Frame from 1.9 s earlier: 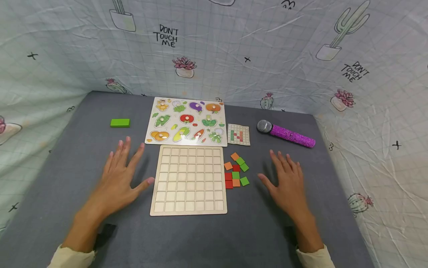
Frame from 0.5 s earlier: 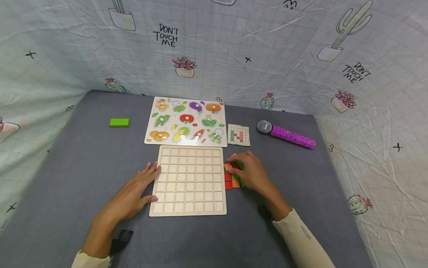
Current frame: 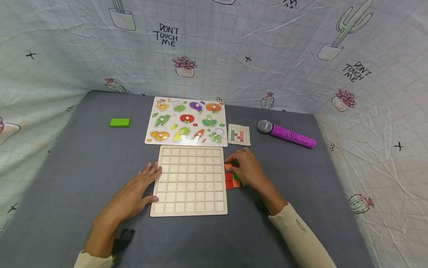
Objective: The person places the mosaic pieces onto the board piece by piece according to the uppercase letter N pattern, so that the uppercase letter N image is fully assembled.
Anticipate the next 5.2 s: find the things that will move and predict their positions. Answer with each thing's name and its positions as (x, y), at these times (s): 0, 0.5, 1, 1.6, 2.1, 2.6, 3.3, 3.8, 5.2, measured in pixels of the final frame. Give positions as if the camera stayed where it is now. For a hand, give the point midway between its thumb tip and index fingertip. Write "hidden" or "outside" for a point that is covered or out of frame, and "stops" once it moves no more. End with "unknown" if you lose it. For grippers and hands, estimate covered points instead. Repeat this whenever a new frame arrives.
orange square mosaic tile: (228, 167) (228, 166) (215, 169) (203, 169) stops
orange square mosaic tile: (236, 156) (236, 156) (236, 156) (236, 156) (236, 156) (236, 156) (236, 156) (235, 157) (213, 170)
right hand: (225, 166) (224, 166) (215, 167) (204, 167) (200, 168) (204, 165) (229, 156) (233, 157) (214, 170)

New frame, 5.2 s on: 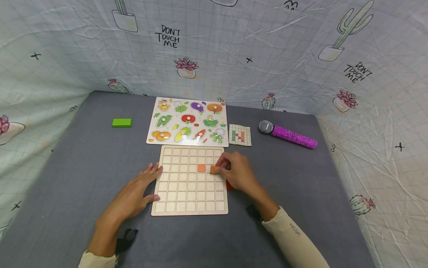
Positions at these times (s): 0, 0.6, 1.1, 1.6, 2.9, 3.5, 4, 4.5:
orange square mosaic tile: (214, 170) (203, 176) stops
orange square mosaic tile: hidden hidden hidden hidden (238, 185) (239, 190) (234, 188) (220, 189)
right hand: (215, 170) (204, 176) (202, 177) (205, 175) (235, 186) (236, 191) (231, 189) (220, 189)

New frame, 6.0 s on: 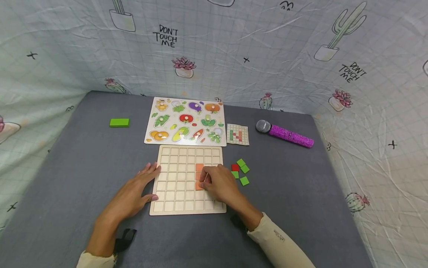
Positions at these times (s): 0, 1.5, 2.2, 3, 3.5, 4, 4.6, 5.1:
red square mosaic tile: (235, 167) (235, 167) (235, 167) (232, 169) (219, 180) (208, 191) (199, 195) (199, 195)
right hand: (198, 185) (221, 174) (233, 168) (231, 170) (220, 181) (208, 191) (201, 194) (201, 195)

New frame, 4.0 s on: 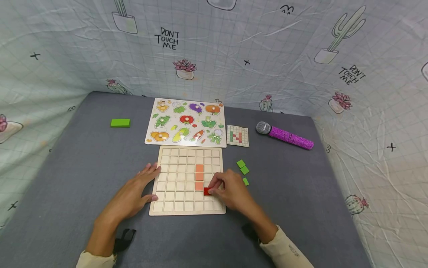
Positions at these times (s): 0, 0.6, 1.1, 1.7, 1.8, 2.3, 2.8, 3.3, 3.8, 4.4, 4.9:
red square mosaic tile: (207, 191) (199, 195) stops
red square mosaic tile: (228, 177) (228, 177) (228, 177) (228, 177) (228, 177) (228, 177) (227, 178) (227, 179) (215, 182) (199, 187) (192, 185)
right hand: (208, 191) (200, 194) (200, 195) (212, 191) (215, 188) (225, 179) (224, 179) (224, 179) (215, 181) (201, 186) (193, 184)

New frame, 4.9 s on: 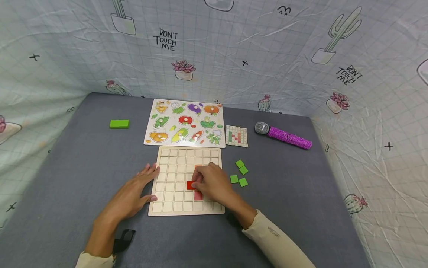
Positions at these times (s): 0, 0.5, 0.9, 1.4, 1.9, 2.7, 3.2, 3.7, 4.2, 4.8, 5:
red square mosaic tile: (227, 187) (227, 187) (227, 187) (227, 187) (227, 187) (225, 184) (213, 183) (201, 181) (186, 179) (180, 178) (180, 178)
right hand: (192, 184) (190, 186) (194, 188) (213, 187) (225, 189) (223, 185) (214, 183) (202, 181) (188, 179) (181, 177) (181, 178)

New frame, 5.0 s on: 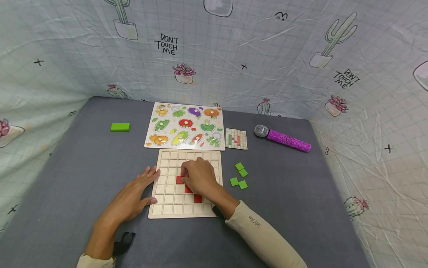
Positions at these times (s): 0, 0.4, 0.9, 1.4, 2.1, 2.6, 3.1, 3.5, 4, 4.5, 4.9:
green square mosaic tile: (234, 182) (234, 182) (234, 182) (234, 182) (234, 182) (223, 178) (205, 175) (191, 173) (176, 173) (171, 171) (172, 171)
right hand: (181, 179) (183, 179) (202, 179) (226, 183) (231, 184) (223, 179) (206, 176) (192, 173) (178, 173) (172, 170) (173, 170)

